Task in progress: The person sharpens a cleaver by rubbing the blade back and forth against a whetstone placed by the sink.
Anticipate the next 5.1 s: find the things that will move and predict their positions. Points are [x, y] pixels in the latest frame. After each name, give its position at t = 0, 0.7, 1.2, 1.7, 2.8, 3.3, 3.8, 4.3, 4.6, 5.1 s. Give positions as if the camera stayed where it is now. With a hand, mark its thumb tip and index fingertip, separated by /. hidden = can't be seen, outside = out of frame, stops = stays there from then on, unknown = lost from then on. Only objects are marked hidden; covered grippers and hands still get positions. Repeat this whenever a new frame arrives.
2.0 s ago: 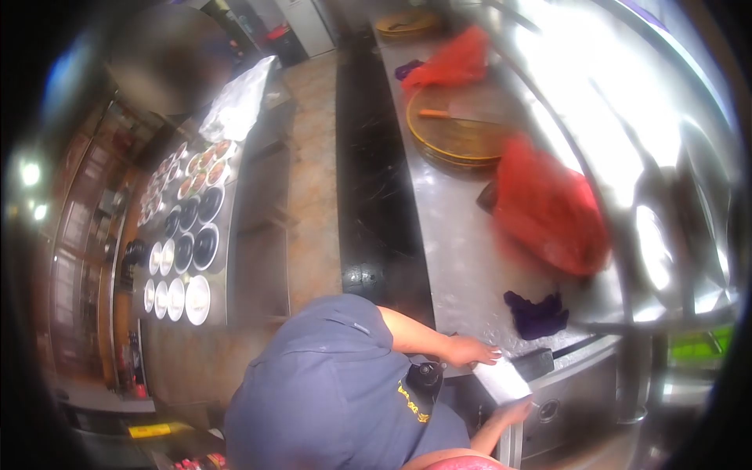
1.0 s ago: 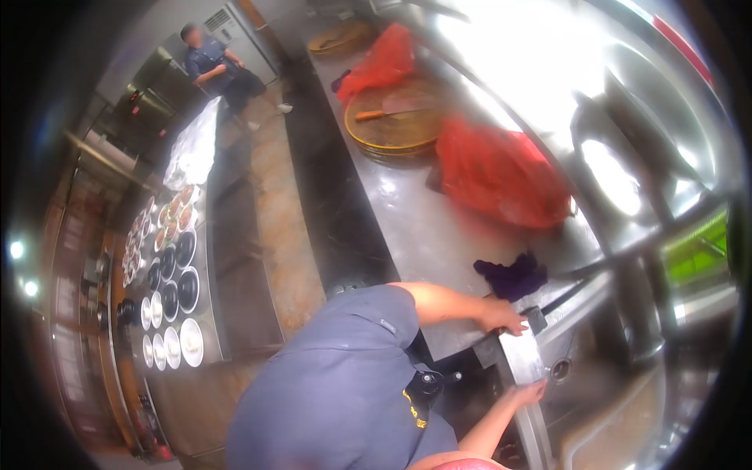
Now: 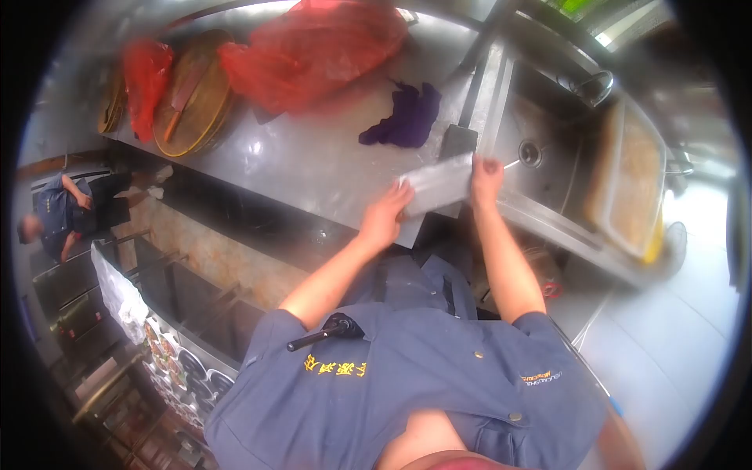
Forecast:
steel cleaver: [437, 184] [476, 177] [474, 170] [434, 182] [443, 195] [377, 317] [399, 360] [384, 335] [398, 339] [399, 330]
left hand: [395, 217]/[412, 191] [427, 176]/[455, 162] [426, 177]/[451, 160] [390, 211]/[408, 184] [388, 238]/[400, 217] [412, 341]/[395, 336] [418, 359]/[415, 357] [403, 351]/[397, 347] [414, 353]/[409, 349] [415, 350]/[408, 349]
right hand: [475, 154]/[485, 159] [521, 179]/[511, 178] [519, 169]/[510, 174] [475, 151]/[476, 158] [490, 154]/[477, 149] [503, 230]/[495, 230] [598, 248]/[603, 235] unknown

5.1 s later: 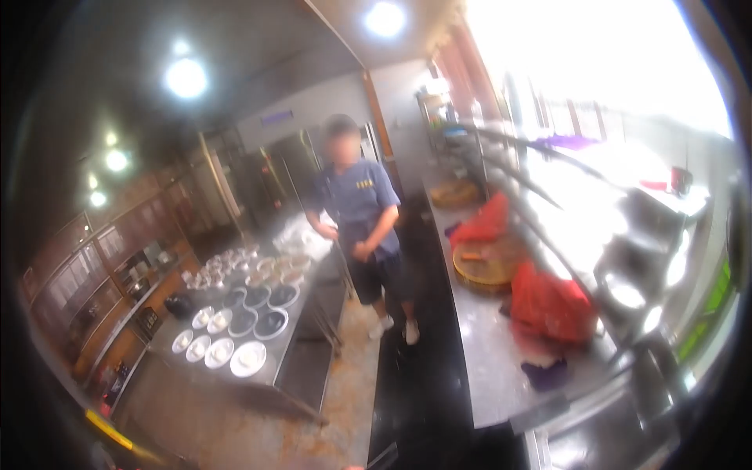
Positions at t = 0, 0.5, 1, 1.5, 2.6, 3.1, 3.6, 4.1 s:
steel cleaver: [383, 458] [385, 467] outside outside [448, 423] [547, 379] [556, 422] [544, 429]
purple cloth: [545, 374] [545, 374] [545, 374] [545, 374] [545, 374] [545, 374] [545, 374] [558, 357]
left hand: outside outside outside outside [439, 460]/[438, 448] [545, 425]/[548, 405] [526, 422]/[530, 421] [556, 362]/[553, 345]
right hand: outside/[562, 452] [601, 440]/[634, 406] [528, 413]/[559, 409] [522, 410]/[557, 395] [550, 411]/[548, 409] [535, 443]/[545, 421] [543, 457]/[572, 439] [540, 460]/[568, 441]

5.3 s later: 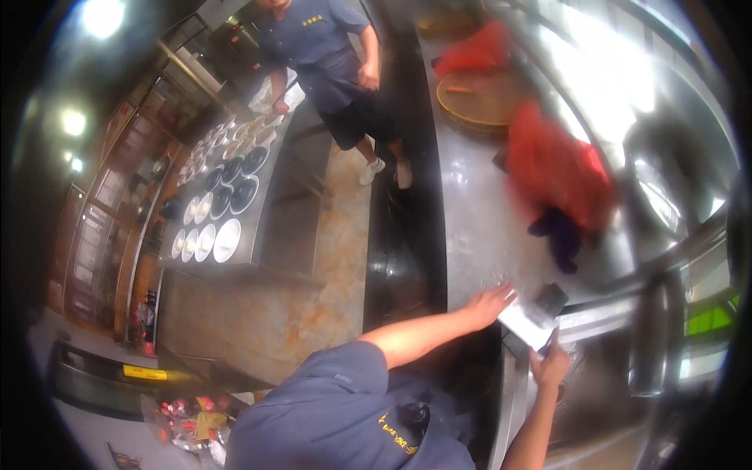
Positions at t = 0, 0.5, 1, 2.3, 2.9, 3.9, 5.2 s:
steel cleaver: [525, 321] [519, 345] [531, 360] [526, 356] [546, 334] [517, 323] [510, 330]
left hand: [495, 305]/[512, 294] [497, 326]/[513, 318] [515, 334]/[532, 330] [506, 332]/[523, 326] [519, 314]/[540, 307] [485, 316]/[498, 303] [480, 328]/[490, 313]
right hand: [532, 349]/[559, 329] [515, 376]/[549, 364] [519, 389]/[552, 386] [519, 386]/[553, 377] [545, 362]/[577, 351] [523, 349]/[556, 324] [521, 356]/[550, 330]

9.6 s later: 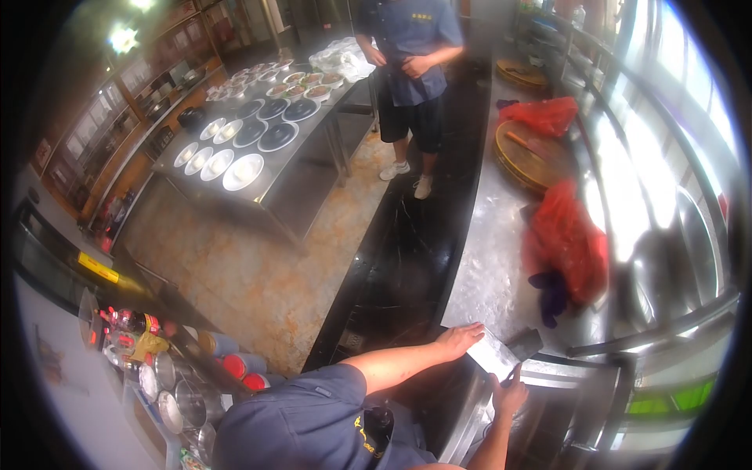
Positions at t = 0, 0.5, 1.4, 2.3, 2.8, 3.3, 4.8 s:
left hand: [470, 340]/[481, 333] [470, 340]/[482, 333] [470, 341]/[481, 333] [469, 343]/[481, 332] [469, 344]/[481, 332] [455, 355]/[466, 344] [473, 341]/[485, 334]

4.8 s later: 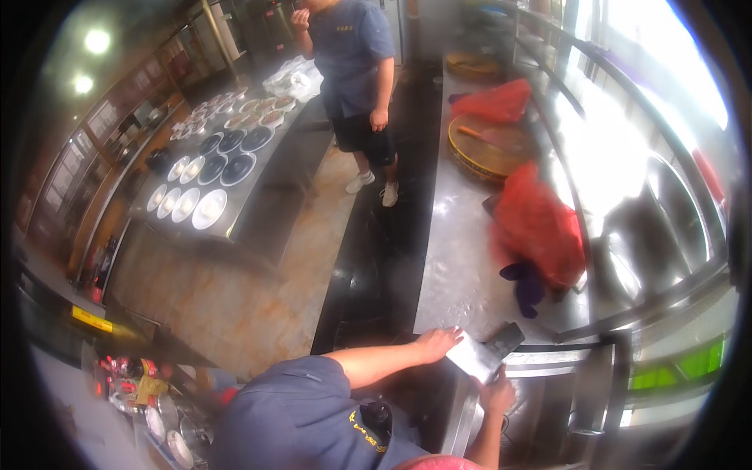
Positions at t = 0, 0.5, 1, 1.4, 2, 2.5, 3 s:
steel cleaver: [472, 357] [469, 348] [488, 376] [491, 377] [484, 343] [478, 357] [486, 382]
left hand: [448, 344]/[459, 336] [441, 340]/[451, 329] [476, 351]/[485, 349] [476, 353]/[490, 350] [449, 329]/[469, 322] [450, 342]/[466, 334] [474, 357]/[489, 358]
right hand: [471, 380]/[506, 364] [470, 371]/[502, 354] [478, 396]/[511, 394] [480, 396]/[512, 398] [483, 361]/[515, 348] [475, 378]/[508, 369] [473, 403]/[505, 405]

